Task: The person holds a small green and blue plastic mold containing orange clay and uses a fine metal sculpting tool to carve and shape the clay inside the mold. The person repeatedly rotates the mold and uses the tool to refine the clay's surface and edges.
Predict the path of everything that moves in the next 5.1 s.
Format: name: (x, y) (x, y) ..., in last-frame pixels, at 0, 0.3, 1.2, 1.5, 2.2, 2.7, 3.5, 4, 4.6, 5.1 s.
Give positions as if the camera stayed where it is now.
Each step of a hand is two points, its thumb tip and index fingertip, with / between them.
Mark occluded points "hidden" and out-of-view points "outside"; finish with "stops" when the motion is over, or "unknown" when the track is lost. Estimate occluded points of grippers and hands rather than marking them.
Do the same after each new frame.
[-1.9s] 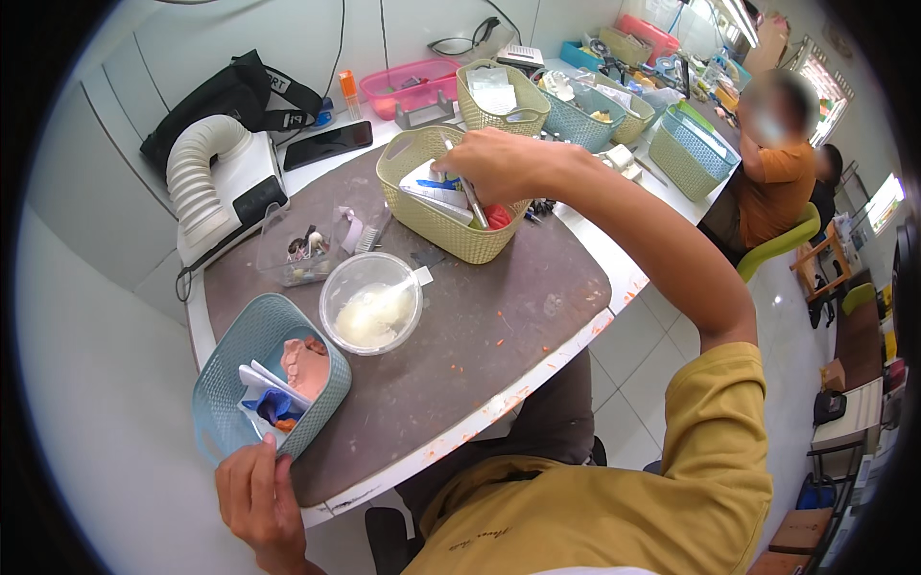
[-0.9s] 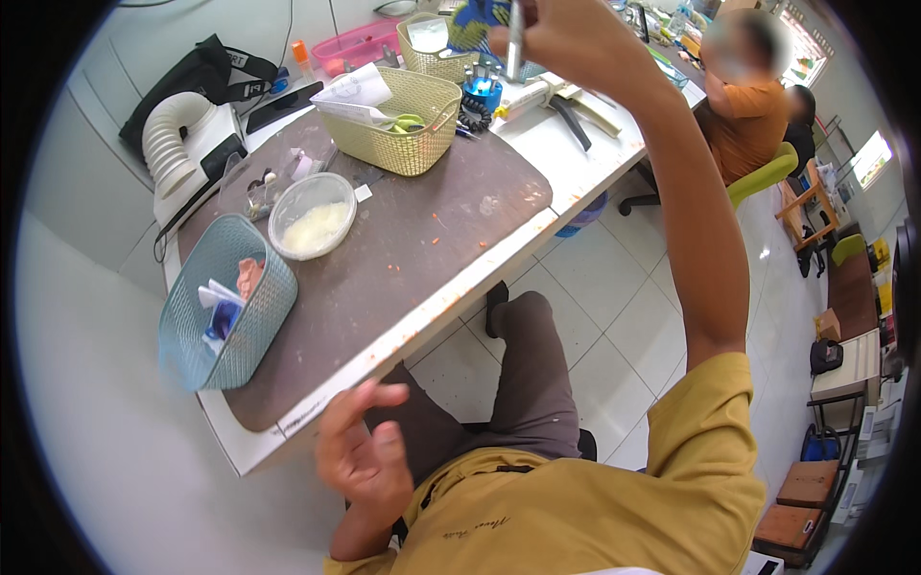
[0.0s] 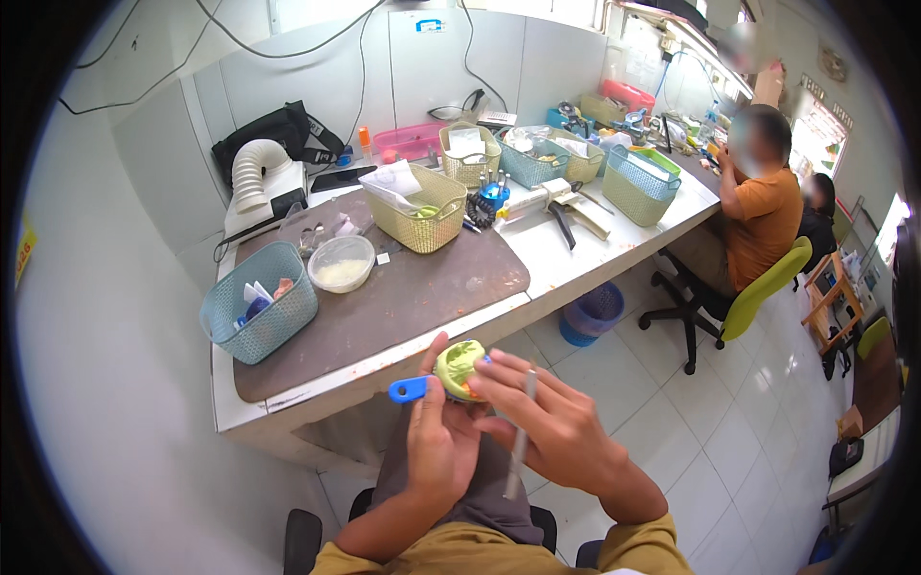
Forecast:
blue dental impression tray with green and orange putty: (458, 372) (407, 321) (380, 331) (379, 321) (377, 315) (372, 314) (370, 322) (369, 320) (349, 312) (336, 316)
metal sculpting knife: (521, 431) (524, 440) (431, 365) (425, 359) (417, 359) (420, 374) (424, 381) (441, 349) (410, 377) (401, 380)
left hand: (426, 371)/(447, 334) (375, 302)/(412, 288) (347, 300)/(400, 310) (355, 302)/(398, 306) (354, 298)/(382, 301) (365, 314)/(378, 297) (374, 330)/(380, 302) (376, 331)/(377, 297) (348, 336)/(349, 283) (355, 362)/(324, 286)
right hand: (494, 415)/(486, 378) (481, 435)/(494, 424) (433, 358)/(440, 341) (409, 357)/(425, 335) (402, 358)/(416, 339) (409, 362)/(417, 349) (412, 365)/(418, 354) (422, 346)/(424, 325) (397, 364)/(405, 347) (386, 363)/(396, 352)

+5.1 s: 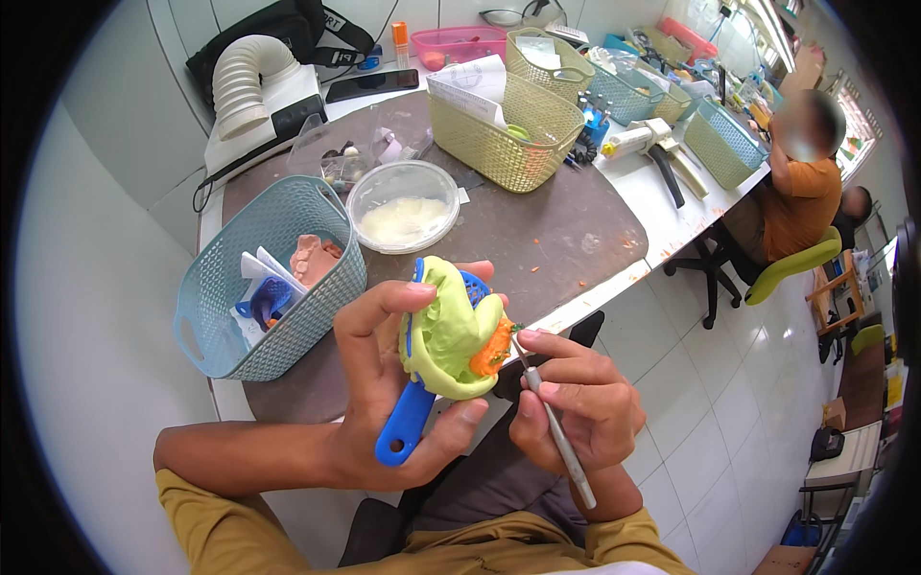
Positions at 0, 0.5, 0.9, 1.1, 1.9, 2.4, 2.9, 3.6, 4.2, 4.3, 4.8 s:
blue dental impression tray with green and orange putty: (448, 333) (447, 330) (454, 337) (457, 372) (468, 366) (478, 297) (504, 288) (517, 311) (516, 313) (514, 313) (514, 299)
metal sculpting knife: (553, 421) (549, 416) (562, 413) (555, 430) (554, 440) (647, 379) (620, 387) (602, 409) (591, 412) (589, 410) (586, 397)
left hand: (485, 408)/(419, 277) (484, 409)/(416, 270) (500, 412)/(428, 269) (509, 437)/(438, 285) (496, 397)/(460, 295) (473, 354)/(467, 230) (450, 302)/(477, 239) (456, 336)/(483, 224) (453, 339)/(477, 222) (453, 337)/(480, 224) (451, 323)/(476, 228)
right hand: (512, 386)/(549, 382) (518, 377)/(546, 378) (521, 380)/(553, 375) (515, 392)/(548, 393) (513, 392)/(543, 384) (620, 382)/(623, 350) (608, 374)/(608, 361) (571, 394)/(581, 379) (559, 397)/(573, 383) (559, 397)/(570, 382) (559, 386)/(566, 375)

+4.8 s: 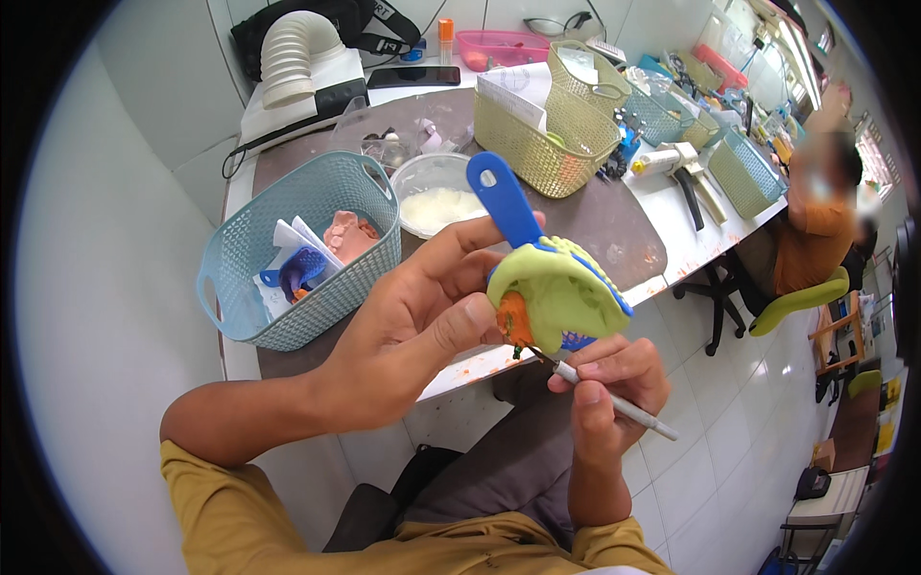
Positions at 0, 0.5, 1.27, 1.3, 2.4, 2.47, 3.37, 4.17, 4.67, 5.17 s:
blue dental impression tray with green and orange putty: (553, 290) (530, 256) (502, 236) (499, 237) (482, 245) (484, 245) (531, 273) (537, 285) (542, 293) (540, 295)
metal sculpting knife: (604, 394) (595, 392) (562, 390) (562, 390) (559, 391) (562, 392) (606, 403) stops
left hand: (496, 306)/(520, 222) (476, 269)/(494, 225) (468, 259)/(488, 226) (469, 262)/(490, 227) (482, 295)/(471, 186) (483, 302)/(470, 187) (477, 305)/(498, 214) (475, 320)/(510, 217) (495, 325)/(511, 220) (480, 319)/(516, 226)
right hand: (580, 381)/(588, 371) (568, 371)/(583, 361) (545, 355)/(561, 347) (545, 353)/(561, 346) (552, 347)/(560, 342) (555, 347)/(564, 343) (578, 396)/(599, 377) (570, 406)/(588, 383) (580, 408)/(600, 389) (571, 403)/(588, 388)

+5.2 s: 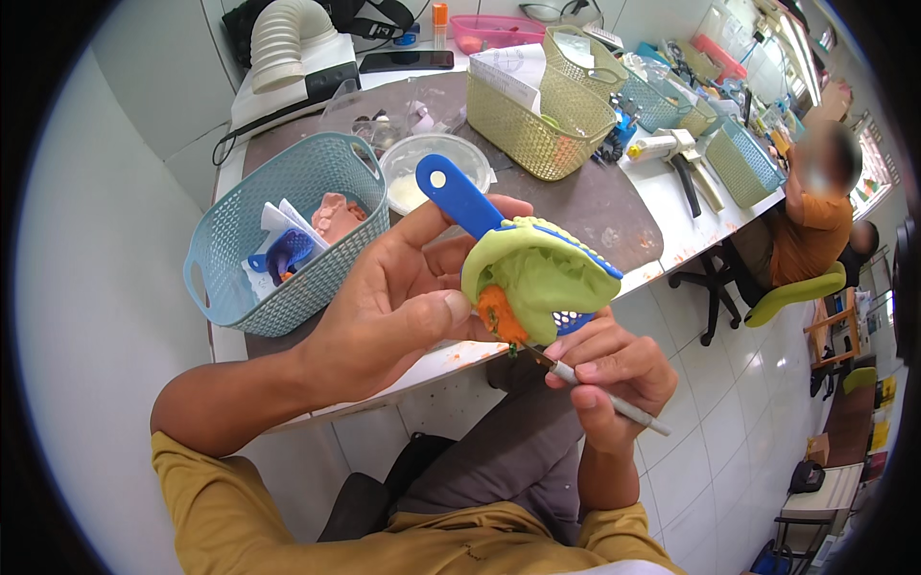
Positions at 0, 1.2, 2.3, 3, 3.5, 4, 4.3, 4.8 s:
blue dental impression tray with green and orange putty: (532, 275) (524, 276) (516, 290) (515, 289) (511, 261) (505, 257) (498, 253) (513, 252)
metal sculpting knife: (600, 391) (636, 363) (607, 413) (601, 400) (572, 419) (552, 410) (535, 403) (560, 399)
left hand: (468, 299)/(508, 205) (486, 268)/(501, 222) (479, 257)/(513, 252) (481, 257)/(512, 246) (467, 266)/(500, 236) (466, 266)/(498, 235) (458, 263)/(496, 237) (471, 263)/(502, 228)
right hand: (565, 390)/(583, 374) (566, 369)/(592, 327) (568, 379)/(581, 370) (567, 377)/(574, 366) (535, 383)/(567, 383) (529, 377)/(554, 378) (506, 364)/(537, 370) (524, 371)/(554, 367)

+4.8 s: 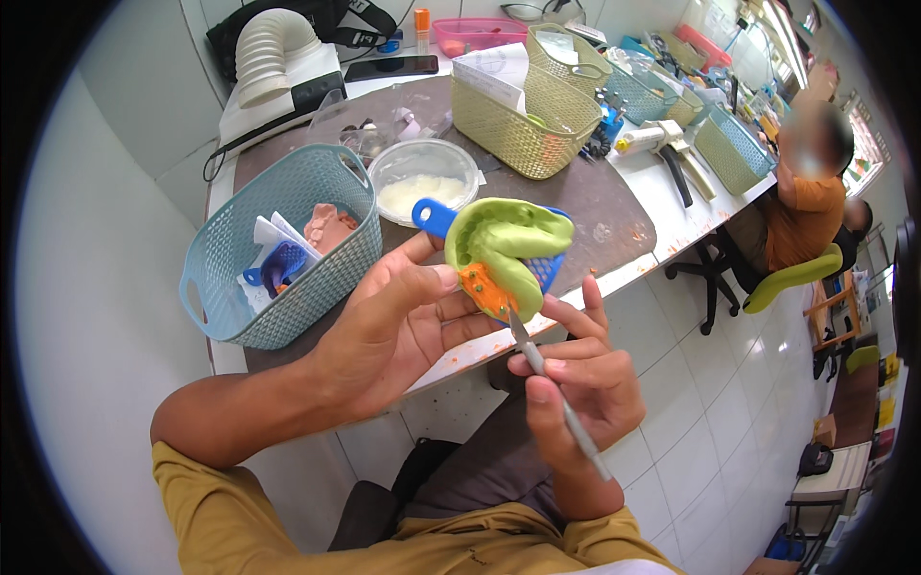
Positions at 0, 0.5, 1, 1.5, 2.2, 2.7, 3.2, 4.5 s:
blue dental impression tray with green and orange putty: (502, 253) (538, 285) (511, 270) (485, 270) (494, 274) (545, 240) (549, 253) (537, 260)
metal sculpting knife: (558, 397) (590, 396) (633, 362) (729, 323) (669, 295) (674, 333) (677, 380) (609, 359)
left hand: (460, 266)/(492, 230) (481, 301)/(508, 222) (474, 277)/(485, 220) (467, 265)/(476, 234) (485, 281)/(471, 233) (549, 265)/(526, 205) (553, 279)/(539, 218) (532, 256)/(531, 239)
right hand: (521, 371)/(550, 366) (557, 405)/(577, 375) (582, 371)/(589, 334) (738, 280)/(723, 261) (666, 265)/(652, 252) (662, 261)/(637, 245) (689, 359)/(661, 370) (580, 329)/(599, 313)

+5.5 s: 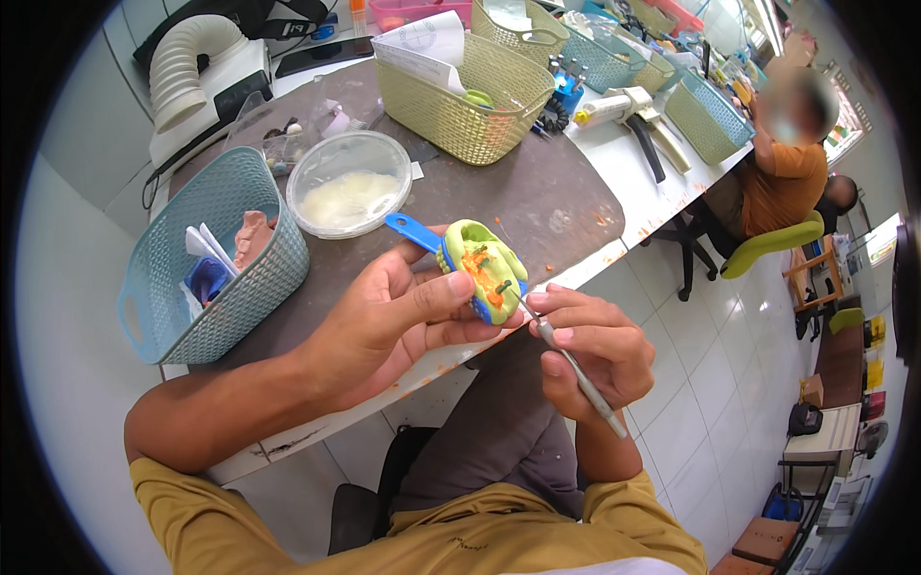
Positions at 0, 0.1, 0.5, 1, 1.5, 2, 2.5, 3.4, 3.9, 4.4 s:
blue dental impression tray with green and orange putty: (478, 269) (478, 269) (462, 263) (454, 269) (464, 267) (474, 255) (484, 259) (476, 268) (474, 267) (476, 235)
metal sculpting knife: (570, 367) (575, 364) (555, 324) (549, 362) (665, 334) (624, 298) (621, 290) (628, 338) (600, 377) (613, 379)
left hand: (468, 274)/(473, 239) (467, 277)/(477, 244) (456, 289)/(449, 231) (456, 292)/(442, 230) (464, 292)/(449, 228) (474, 299)/(458, 224) (483, 303)/(472, 225) (468, 304)/(466, 234) (464, 282)/(472, 234) (458, 275)/(467, 206)
right hand: (542, 345)/(562, 325) (543, 354)/(568, 327) (509, 313)/(520, 284) (495, 318)/(517, 294) (659, 305)/(653, 268) (632, 265)/(615, 257) (628, 255)/(599, 236) (628, 304)/(612, 309) (601, 395)/(597, 334) (578, 357)/(619, 337)

